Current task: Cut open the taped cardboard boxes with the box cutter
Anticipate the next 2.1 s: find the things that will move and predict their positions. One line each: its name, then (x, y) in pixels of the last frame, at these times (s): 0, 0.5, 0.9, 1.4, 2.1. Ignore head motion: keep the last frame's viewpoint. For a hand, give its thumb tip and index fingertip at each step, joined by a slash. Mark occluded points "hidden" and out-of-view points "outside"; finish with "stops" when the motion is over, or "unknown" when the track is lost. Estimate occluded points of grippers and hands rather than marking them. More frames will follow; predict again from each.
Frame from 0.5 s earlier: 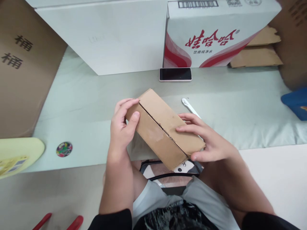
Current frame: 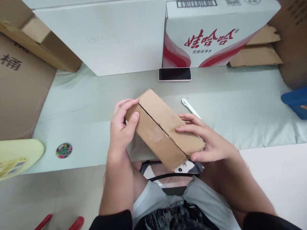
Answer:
right hand: (189, 165)/(173, 132) (189, 159)/(174, 131) (188, 155)/(175, 131) (188, 153)/(175, 130) (188, 168)/(174, 131)

